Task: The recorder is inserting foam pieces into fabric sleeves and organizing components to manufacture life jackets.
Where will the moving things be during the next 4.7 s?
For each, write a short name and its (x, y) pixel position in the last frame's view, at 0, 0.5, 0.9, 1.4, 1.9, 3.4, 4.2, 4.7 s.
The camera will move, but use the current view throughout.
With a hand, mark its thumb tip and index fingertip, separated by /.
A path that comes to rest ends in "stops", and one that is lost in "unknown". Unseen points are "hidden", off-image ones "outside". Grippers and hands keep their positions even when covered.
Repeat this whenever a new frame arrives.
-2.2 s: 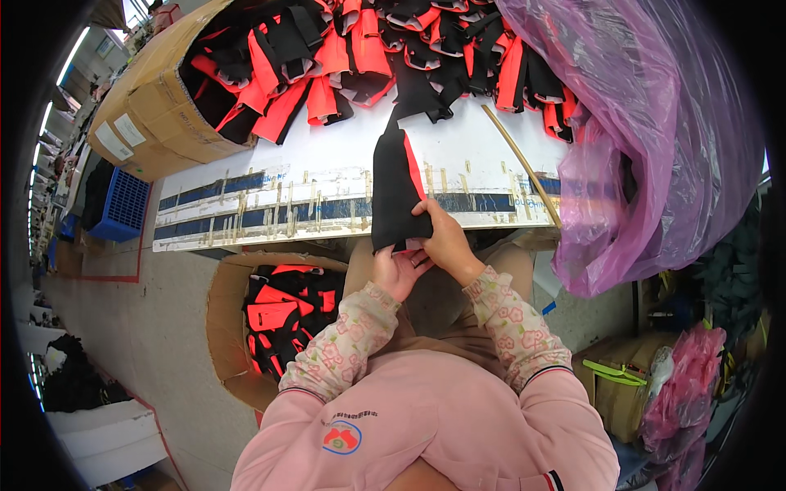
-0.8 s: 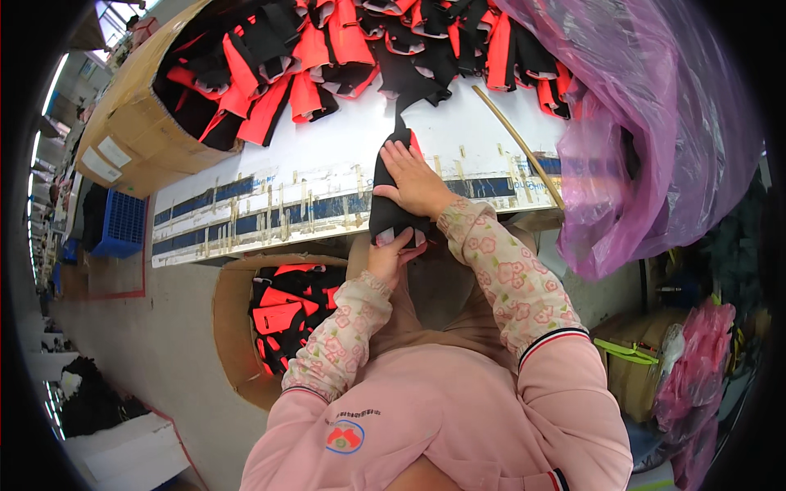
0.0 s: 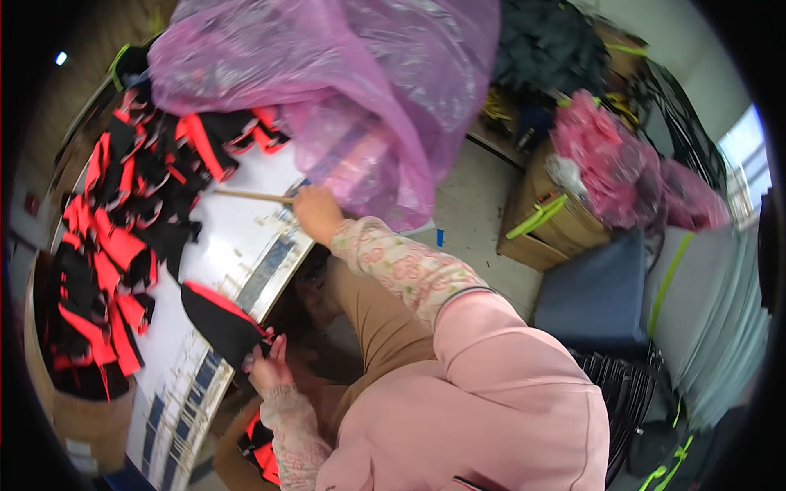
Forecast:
black and orange fabric sleeve: (224, 322) (231, 310) (230, 312) (236, 310) (237, 312) (240, 301) (205, 339) (209, 339)
wooden stick: (260, 196) (290, 322) (329, 344) (287, 343) (290, 349) (321, 341) (282, 194) (282, 194)
left hand: (255, 343)/(261, 333) (265, 332)/(268, 323) (264, 331)/(266, 322) (276, 333)/(284, 328) (278, 328)/(282, 323) (276, 327)/(280, 323) (239, 354)/(245, 346) (246, 357)/(245, 350)
right hand: (305, 211)/(305, 206) (371, 312)/(362, 314) (396, 342)/(394, 353) (302, 343)/(306, 355) (323, 362)/(326, 373) (372, 361)/(375, 366) (364, 115)/(362, 117) (401, 100)/(404, 91)

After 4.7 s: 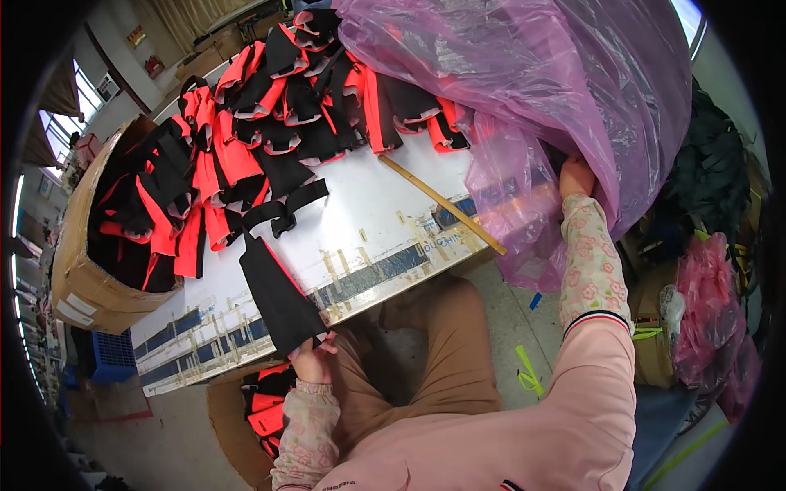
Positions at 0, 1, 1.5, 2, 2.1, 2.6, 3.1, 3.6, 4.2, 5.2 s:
black and orange fabric sleeve: (280, 297) (290, 288) (284, 294) (285, 284) (287, 283) (309, 289) (313, 285) (313, 281) (297, 286) (303, 291)
gray foam piece: hidden (399, 298) (344, 279) (325, 382) (317, 372) hidden hidden hidden hidden hidden
left hand: (309, 333)/(312, 325) (313, 315)/(329, 311) (309, 322)/(322, 318) (313, 309)/(318, 303) (316, 308)/(322, 301) (346, 323)/(347, 312) (340, 330)/(345, 323) (336, 325)/(338, 316) (335, 320)/(339, 316) (336, 333)/(343, 335)
right hand: (572, 161)/(577, 153) (446, 284)/(425, 262) (423, 303)/(373, 272) (402, 392)/(358, 397) (380, 387)/(335, 390) (345, 334)/(333, 327) (350, 343)/(349, 340) (334, 339)/(341, 339) (329, 323)/(318, 318) (288, 321)/(280, 279)

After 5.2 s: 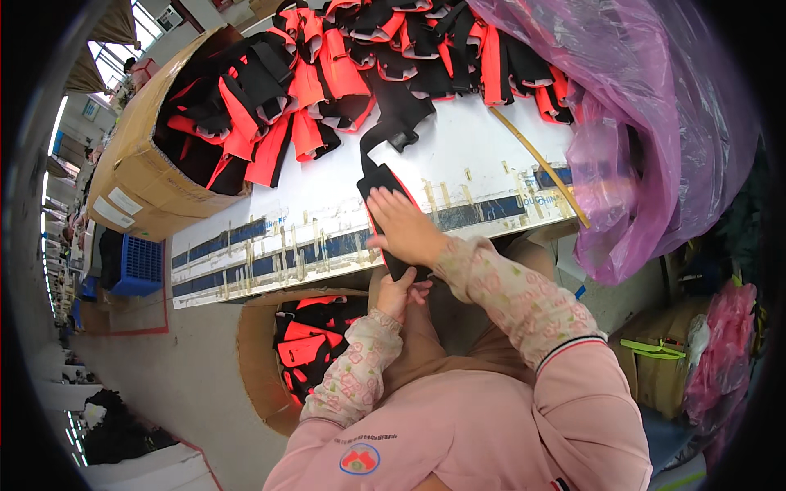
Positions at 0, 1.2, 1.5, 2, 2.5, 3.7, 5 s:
black and orange fabric sleeve: hidden (378, 118) (397, 212) (410, 224) (413, 221) (414, 222) (428, 221)
left hand: (414, 270)/(420, 274) (347, 301)/(345, 290) (414, 267)/(393, 240) (400, 274)/(400, 268) (401, 267)/(407, 263) (419, 254)/(428, 252) (434, 255)/(452, 254)
right hand: (371, 247)/(373, 204) (400, 141)/(395, 136) (418, 251)/(409, 244) (442, 267)/(430, 245) (445, 265)/(437, 247) (452, 261)/(444, 249) (570, 200)/(569, 196)

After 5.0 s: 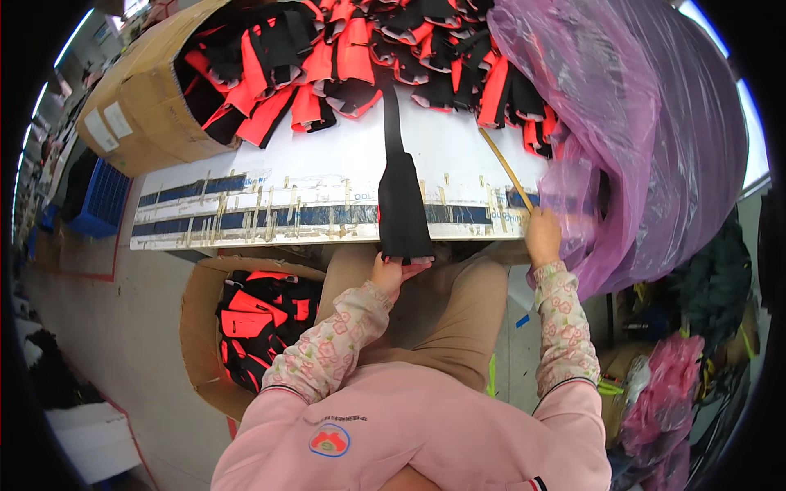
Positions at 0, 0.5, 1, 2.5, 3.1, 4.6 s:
wooden stick: (510, 174) (458, 289) (450, 286) (422, 284) (530, 173) (530, 173)
black and orange fabric sleeve: (403, 209) (405, 206) (409, 210) (396, 207) (367, 189) (369, 192)
left hand: (401, 241)/(418, 244) (407, 240)/(423, 243) (414, 251)/(424, 248) (404, 249)/(413, 250) (378, 231)/(386, 228) (379, 239)/(388, 232)
right hand: (537, 220)/(537, 217) (503, 347)/(498, 339) (470, 309)/(465, 326) (428, 308)/(423, 324) (583, 206)/(583, 204) (402, 276)/(416, 260)

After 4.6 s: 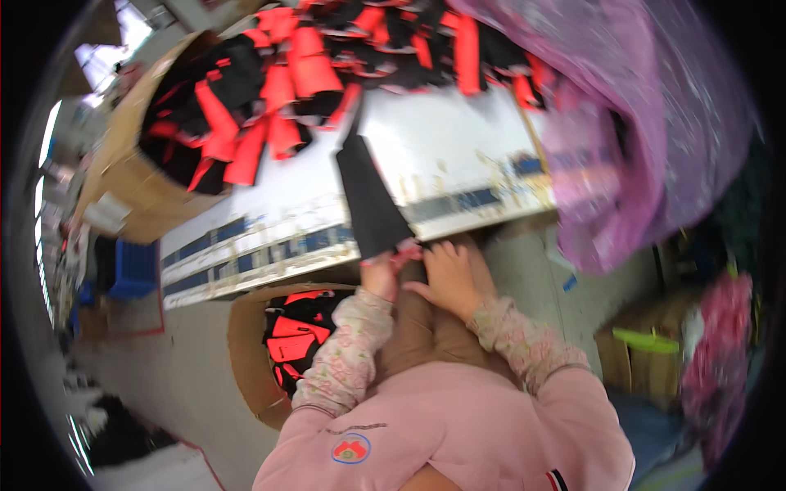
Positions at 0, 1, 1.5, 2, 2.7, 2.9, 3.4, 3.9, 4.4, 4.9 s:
black and orange fabric sleeve: (372, 200) (407, 196) (412, 206) (403, 199) (419, 194) (392, 204) (408, 198) (399, 196) (411, 219) (407, 211)
left hand: (393, 245)/(402, 235) (424, 237)/(431, 228) (433, 257)/(429, 242) (424, 249)/(432, 245) (435, 239)/(446, 241) (417, 244)/(426, 247) (418, 242)/(421, 237) (399, 246)/(409, 252) (415, 263)/(421, 266) (411, 259)/(418, 263)
right hand: (425, 278)/(436, 258) (430, 260)/(422, 243) (426, 265)/(428, 267) (425, 256)/(437, 263) (423, 247)/(436, 255) (414, 266)/(404, 255) (424, 247)/(415, 242) (410, 259)/(404, 250) (376, 206)/(382, 166) (428, 274)/(419, 239)

